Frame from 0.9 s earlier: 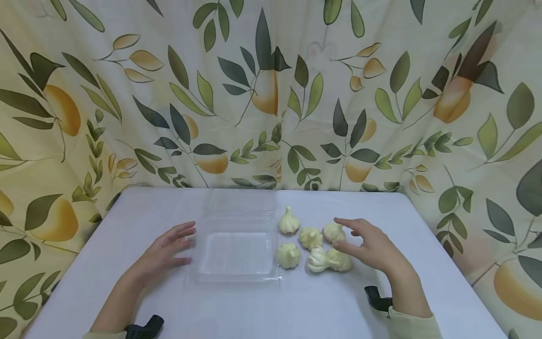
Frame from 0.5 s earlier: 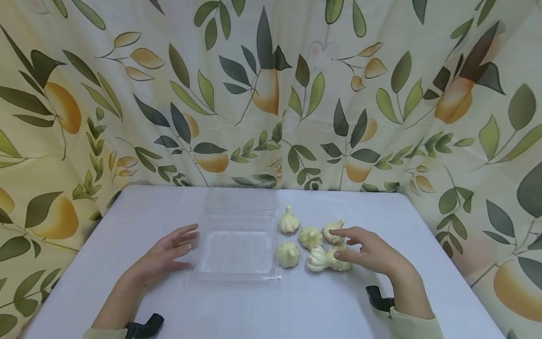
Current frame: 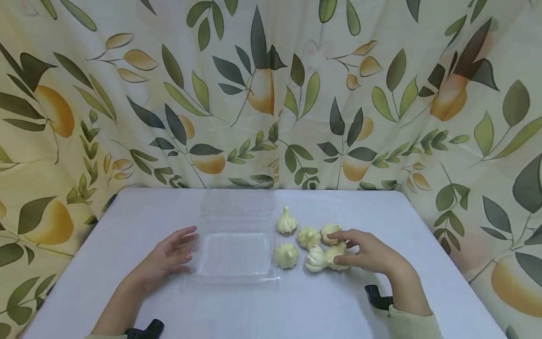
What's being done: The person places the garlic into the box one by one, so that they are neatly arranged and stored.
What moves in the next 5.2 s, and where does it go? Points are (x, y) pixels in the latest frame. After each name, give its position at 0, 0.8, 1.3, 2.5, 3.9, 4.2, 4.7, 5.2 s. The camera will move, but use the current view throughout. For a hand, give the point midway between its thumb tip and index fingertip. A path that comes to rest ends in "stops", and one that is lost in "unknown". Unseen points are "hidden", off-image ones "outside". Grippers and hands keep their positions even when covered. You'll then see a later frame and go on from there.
white garlic bulb: (337, 258) (337, 256) (334, 255) (338, 253) (303, 229) (298, 228) (289, 227) (278, 228)
right hand: (340, 248) (350, 253) (345, 254) (345, 249) (313, 226) (308, 225) (298, 225) (289, 225)

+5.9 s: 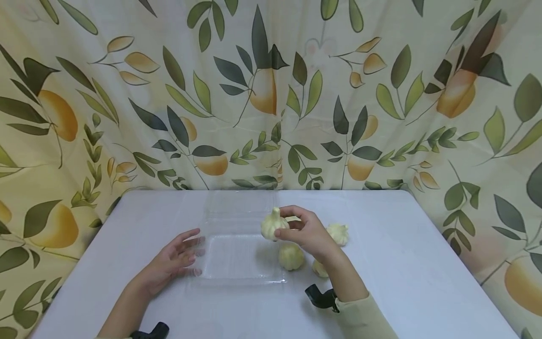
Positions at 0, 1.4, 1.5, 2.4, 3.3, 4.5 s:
white garlic bulb: (274, 226) (257, 239) (255, 239) (234, 248) (217, 254) (204, 260)
right hand: (285, 224) (266, 235) (264, 235) (242, 244) (224, 251) (211, 258)

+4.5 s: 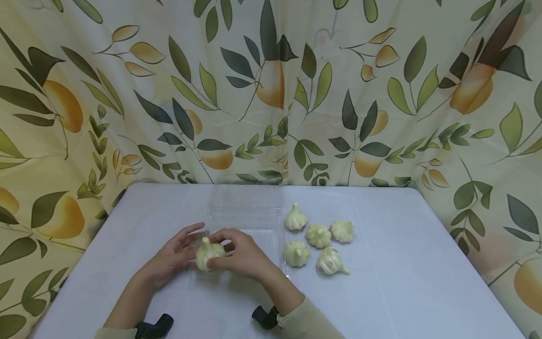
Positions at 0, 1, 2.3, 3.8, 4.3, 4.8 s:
right hand: (216, 253) (221, 255) (223, 257) (244, 243) (253, 237) (268, 233)

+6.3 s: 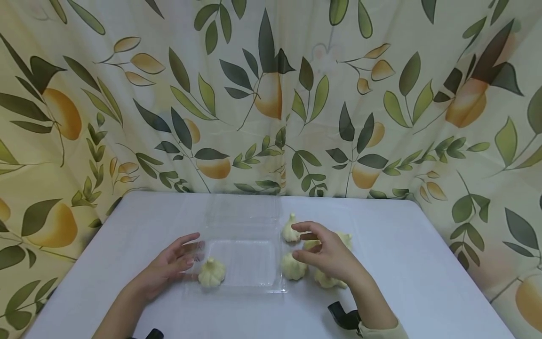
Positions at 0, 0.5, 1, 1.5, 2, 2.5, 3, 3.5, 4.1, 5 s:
white garlic bulb: (294, 266) (294, 266) (294, 266) (293, 265) (293, 266) (295, 260) (299, 249) (295, 241) (282, 242) (275, 243)
right hand: (301, 241) (300, 248) (296, 258) (299, 263) (300, 267) (302, 260) (305, 248) (302, 242) (290, 240) (284, 241)

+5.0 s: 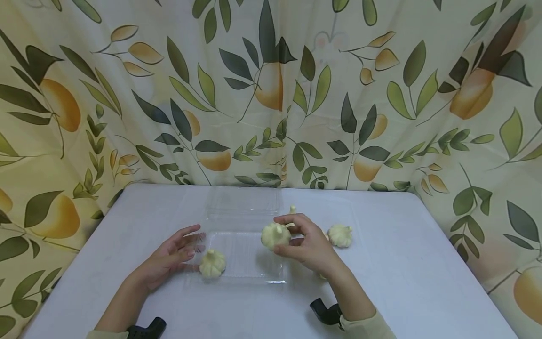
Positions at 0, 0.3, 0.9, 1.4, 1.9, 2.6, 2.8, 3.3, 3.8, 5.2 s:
white garlic bulb: (275, 236) (273, 237) (268, 236) (260, 235) (247, 234) (235, 237) (232, 236) (227, 236) (222, 237) (218, 238)
right hand: (284, 234) (282, 234) (276, 234) (268, 232) (254, 231) (243, 233) (240, 233) (235, 233) (229, 234) (225, 235)

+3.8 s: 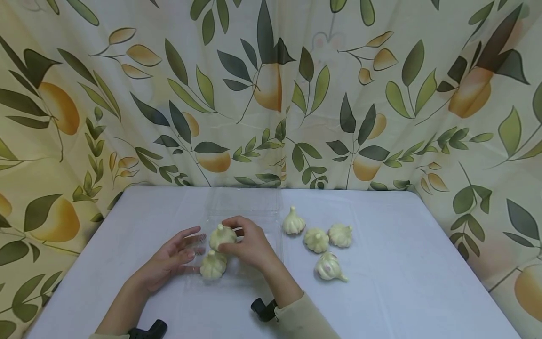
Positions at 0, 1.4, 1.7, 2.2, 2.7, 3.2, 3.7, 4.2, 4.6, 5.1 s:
right hand: (229, 235) (225, 236) (225, 237) (226, 238) (225, 238) (228, 237) (242, 240) (270, 244) (290, 238) (310, 234)

